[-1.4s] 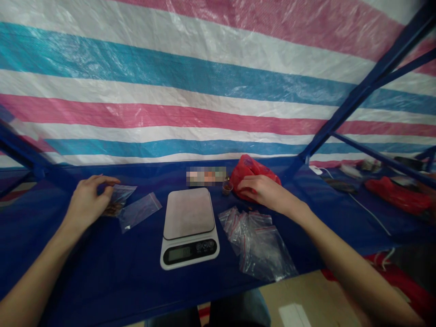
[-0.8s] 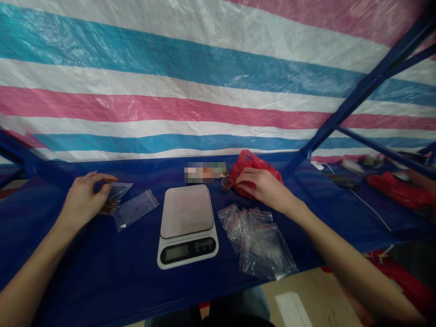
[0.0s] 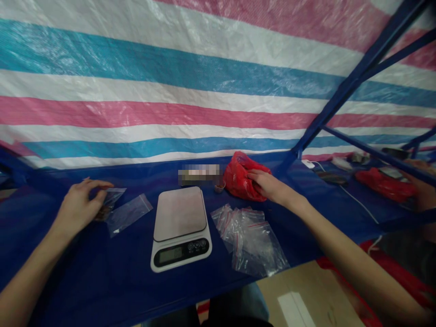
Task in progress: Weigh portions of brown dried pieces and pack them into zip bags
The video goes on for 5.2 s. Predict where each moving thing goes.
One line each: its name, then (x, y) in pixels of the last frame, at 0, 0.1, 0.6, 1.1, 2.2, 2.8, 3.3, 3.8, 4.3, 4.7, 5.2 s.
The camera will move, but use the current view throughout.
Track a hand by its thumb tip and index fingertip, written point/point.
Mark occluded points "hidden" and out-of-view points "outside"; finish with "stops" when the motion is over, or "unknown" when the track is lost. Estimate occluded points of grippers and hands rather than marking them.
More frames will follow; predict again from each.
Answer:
right hand: (255, 183)/(242, 177) (252, 182)/(239, 174) (248, 168)/(243, 170) (220, 182)/(215, 186) (250, 173)/(240, 172) (216, 177)/(215, 176) (215, 178)/(215, 176) (217, 180)/(217, 179) (217, 203)/(211, 206) (217, 188)/(214, 191) (226, 173)/(219, 173)

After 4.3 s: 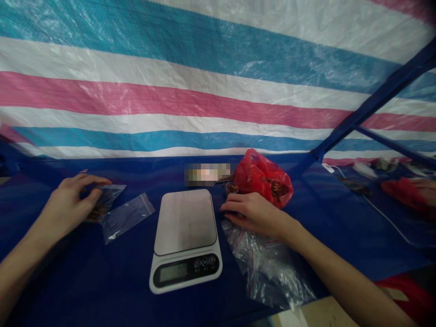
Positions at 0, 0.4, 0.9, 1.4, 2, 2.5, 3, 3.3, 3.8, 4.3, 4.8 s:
right hand: (229, 211)/(221, 213) (230, 194)/(226, 197) (242, 176)/(233, 175) (231, 185)/(221, 186) (228, 187)/(221, 188) (230, 185)/(231, 186) (269, 179)/(262, 182) (274, 183)/(260, 177) (272, 168)/(264, 168) (226, 195)/(224, 198) (225, 195)/(219, 194)

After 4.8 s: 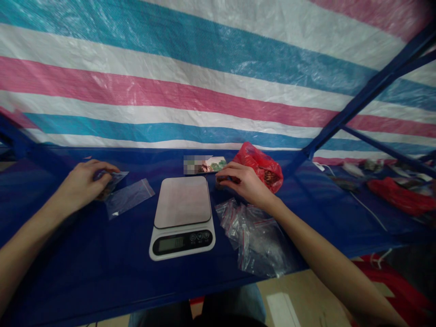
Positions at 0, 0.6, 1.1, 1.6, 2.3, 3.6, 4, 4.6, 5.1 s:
small clear plastic cup: (221, 183) (221, 183) (221, 183) (221, 183) (219, 175) (185, 193) stops
small clear zip bag: (129, 197) (129, 197) (129, 197) (129, 197) (129, 197) (133, 169) (158, 171) (161, 174) (155, 180)
left hand: (112, 177)/(120, 174) (112, 177)/(119, 174) (110, 176)/(117, 173) (109, 175)/(118, 172) (109, 172)/(117, 170) (144, 165)/(139, 159) (176, 158)/(162, 164) (174, 173)/(190, 160) (164, 176)/(181, 167)
right hand: (220, 180)/(215, 179) (235, 181)/(233, 184) (227, 208)/(222, 218) (222, 254)/(223, 261) (215, 181)/(212, 162) (209, 163)/(202, 147) (168, 156)/(171, 154) (170, 174)/(166, 173) (174, 189)/(150, 185)

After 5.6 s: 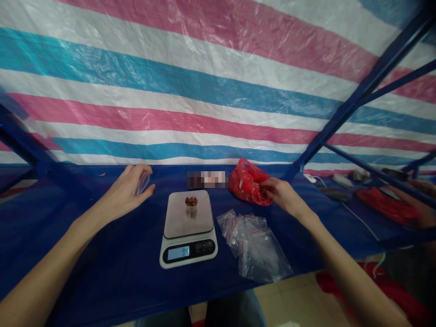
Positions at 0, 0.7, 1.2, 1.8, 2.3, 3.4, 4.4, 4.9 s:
small clear plastic cup: (191, 205) (191, 205) (191, 205) (191, 205) (191, 205) (169, 194) hidden hidden
small clear zip bag: (142, 183) (142, 187) (145, 188) (144, 188) (151, 195) (160, 197) (170, 203) (202, 202)
left hand: (153, 185)/(150, 175) (151, 187)/(148, 184) (152, 189)/(150, 186) (151, 188)/(150, 185) (157, 193)/(164, 185) (168, 202)/(169, 193) (186, 181)/(179, 184) (204, 184)/(201, 189)
right hand: (267, 189)/(258, 188) (254, 170)/(251, 171) (186, 201)/(184, 202) (189, 188)/(185, 191) (191, 213)/(188, 189) (169, 200)/(163, 190) (216, 193)/(217, 187) (212, 187)/(213, 193)

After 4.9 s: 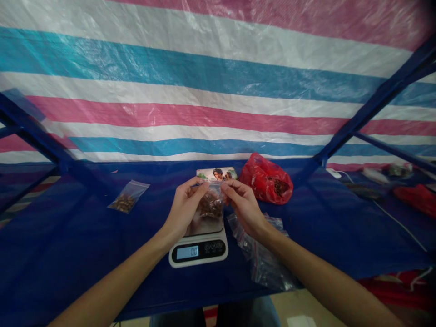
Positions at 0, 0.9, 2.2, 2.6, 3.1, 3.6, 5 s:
small clear zip bag: (211, 201) (217, 207) (114, 172) (123, 193) (144, 198) stops
left hand: (212, 183)/(210, 187) (206, 185)/(205, 197) (117, 155)/(112, 162) (122, 176)/(121, 169) (143, 184)/(145, 179) (145, 186)/(150, 183) (147, 186)/(151, 184)
right hand: (221, 185)/(222, 192) (223, 187)/(225, 196) (284, 184)/(278, 183) (276, 184)/(261, 177) (275, 181)/(260, 174) (271, 174)/(264, 176) (284, 175)/(276, 179)

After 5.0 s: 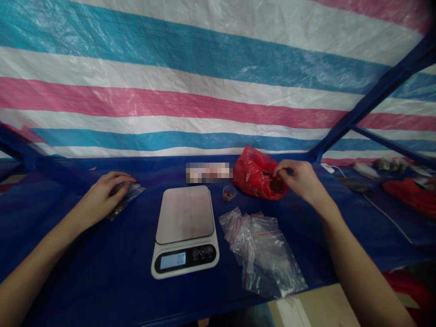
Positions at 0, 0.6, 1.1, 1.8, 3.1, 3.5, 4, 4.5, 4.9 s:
right hand: (280, 171)/(272, 176) (266, 177)/(252, 169) (266, 166)/(261, 167) (223, 186)/(222, 184) (249, 191)/(240, 193) (234, 204)/(234, 204) (236, 183)/(234, 182) (276, 178)/(265, 178) (261, 179)/(242, 164)

